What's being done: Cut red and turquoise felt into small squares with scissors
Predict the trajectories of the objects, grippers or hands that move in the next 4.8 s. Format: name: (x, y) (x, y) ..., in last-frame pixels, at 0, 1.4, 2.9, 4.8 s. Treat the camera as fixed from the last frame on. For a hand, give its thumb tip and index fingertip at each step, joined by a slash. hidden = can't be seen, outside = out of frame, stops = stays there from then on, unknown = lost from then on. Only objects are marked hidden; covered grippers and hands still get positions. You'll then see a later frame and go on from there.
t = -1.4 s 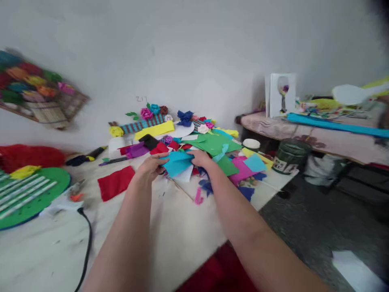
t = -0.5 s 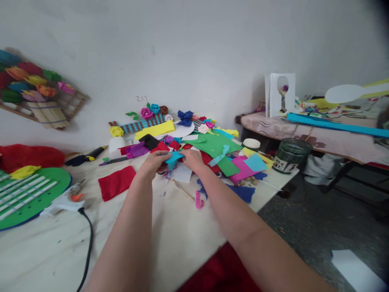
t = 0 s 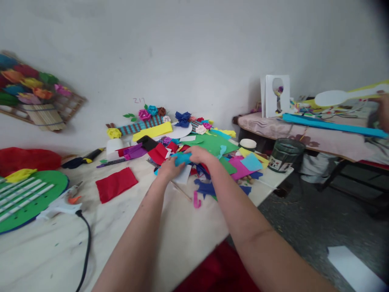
turquoise felt strip: (179, 160) (171, 166) (176, 161) hidden
dark blue felt scraps: (207, 186) (207, 186) (207, 186) (190, 188)
left hand: (186, 165)/(179, 160) (197, 155)/(200, 154) (198, 146)/(199, 150) unknown
right hand: (192, 159)/(185, 154) (206, 152)/(197, 145) (208, 147)/(206, 146) (163, 180)/(158, 172)

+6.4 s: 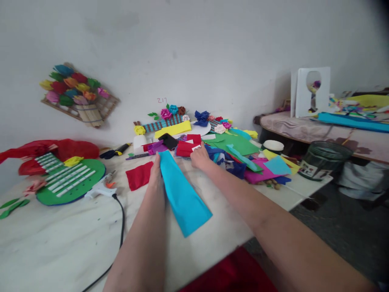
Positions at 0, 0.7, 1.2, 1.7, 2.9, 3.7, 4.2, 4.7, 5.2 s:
turquoise felt strip: (184, 196) (190, 203) (182, 199) (178, 206) (179, 207) (179, 206) (175, 207) (178, 209) (181, 206)
black-handled scissors: hidden (178, 151) (166, 152) (166, 154) (171, 154) (167, 156) (158, 158) (164, 155) (166, 154)
pile of green and multicoloured felt sheets: (244, 153) (244, 153) (244, 153) (244, 153) (254, 155) stops
dark blue felt scraps: (224, 161) (224, 161) (220, 164) (231, 167) (239, 163) (238, 167) (236, 173) stops
right hand: (193, 161)/(194, 158) (182, 150)/(182, 157) (176, 161)/(179, 153) (189, 160)/(188, 157) (203, 158)/(202, 157) (191, 164)/(188, 158) (172, 179)/(170, 171) (173, 169)/(174, 164) (170, 163)/(168, 164)

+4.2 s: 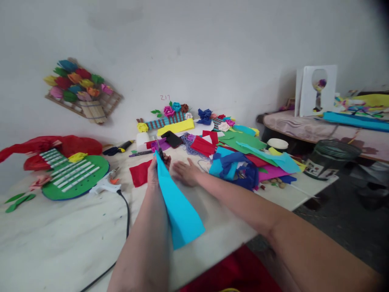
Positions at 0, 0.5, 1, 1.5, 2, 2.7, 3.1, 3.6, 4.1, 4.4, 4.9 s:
turquoise felt strip: (178, 204) (181, 206) (184, 203) (186, 200) (189, 201) (190, 200) (187, 197) (187, 197) (187, 197) (186, 190) (185, 186)
black-handled scissors: (162, 155) (167, 153) (169, 151) (174, 151) (179, 153) (177, 151) (179, 151) (182, 154) (178, 161) (181, 156) (185, 153)
right hand: (175, 177)/(173, 168) (176, 167)/(177, 162) (173, 160)/(171, 162) (177, 150)/(176, 157) (177, 152)/(178, 157) (179, 149)/(177, 153) (184, 152)/(178, 154) (179, 158)/(177, 155) (174, 168)/(175, 162) (176, 164)/(178, 156) (178, 159)/(181, 152)

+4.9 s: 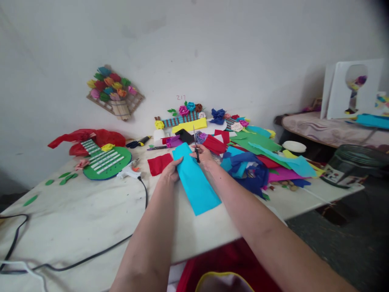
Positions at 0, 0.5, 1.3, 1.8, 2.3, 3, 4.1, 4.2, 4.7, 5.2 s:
turquoise felt strip: (194, 179) (192, 179) (194, 179) (194, 180) (190, 176) (187, 171) (194, 159) (194, 159) (187, 163) (190, 165)
black-handled scissors: (196, 149) (197, 149) (197, 149) (197, 150) (195, 152) (194, 157) hidden hidden (217, 168) (217, 168)
left hand: (185, 157)/(186, 156) (184, 155)/(187, 156) (177, 151)/(184, 153) (181, 156)/(178, 155) (179, 156)/(179, 155) (175, 154)/(175, 153) (178, 153)/(176, 154) (178, 152)/(175, 153) (175, 153)/(172, 156) (173, 156)/(170, 159)
right hand: (190, 154)/(193, 148) (190, 153)/(193, 148) (191, 153)/(193, 148) (191, 154)/(193, 148) (189, 156)/(192, 152) (200, 160)/(199, 156) (190, 155)/(188, 162) (189, 156)/(188, 163) (191, 150)/(185, 161) (190, 153)/(189, 160)

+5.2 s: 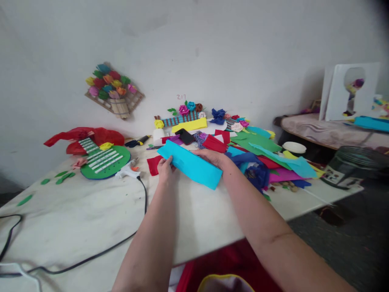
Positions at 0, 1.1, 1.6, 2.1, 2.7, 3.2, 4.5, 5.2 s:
turquoise felt strip: (191, 165) (182, 157) (182, 157) (182, 155) (186, 159) (186, 160) (195, 158) (195, 158)
folded red felt piece: (215, 144) (215, 144) (215, 144) (212, 142) (213, 142) (214, 141) (175, 149) (177, 153)
left hand: (173, 156)/(170, 159) (164, 155)/(159, 153) (164, 156)/(160, 155) (170, 156)/(167, 158) (173, 157)/(170, 157) (173, 157)/(171, 157) (172, 157)/(173, 150) (174, 157)/(172, 151)
right hand: (191, 153)/(189, 160) (200, 151)/(203, 149) (200, 152)/(202, 150) (220, 143)/(216, 144) (216, 149)/(216, 146) (216, 148)/(216, 148) (183, 160)/(177, 156) (202, 145)/(198, 149)

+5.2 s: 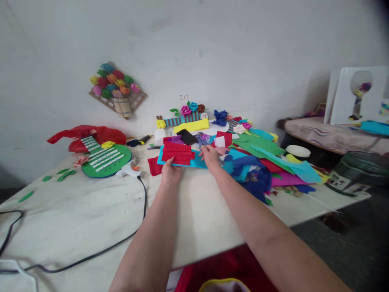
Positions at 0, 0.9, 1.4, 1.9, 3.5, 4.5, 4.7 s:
turquoise felt strip: (196, 159) (194, 161) (194, 162) (194, 162) (191, 159) (187, 157) (188, 158)
folded red felt piece: (177, 153) (178, 153) (178, 154) (178, 153) (215, 142) (215, 151) (215, 151)
right hand: (203, 146)/(199, 150) (191, 153)/(195, 161) (190, 155)/(194, 161) (191, 154)/(195, 161) (219, 148)/(219, 146) (188, 149)/(191, 152) (188, 152)/(193, 154)

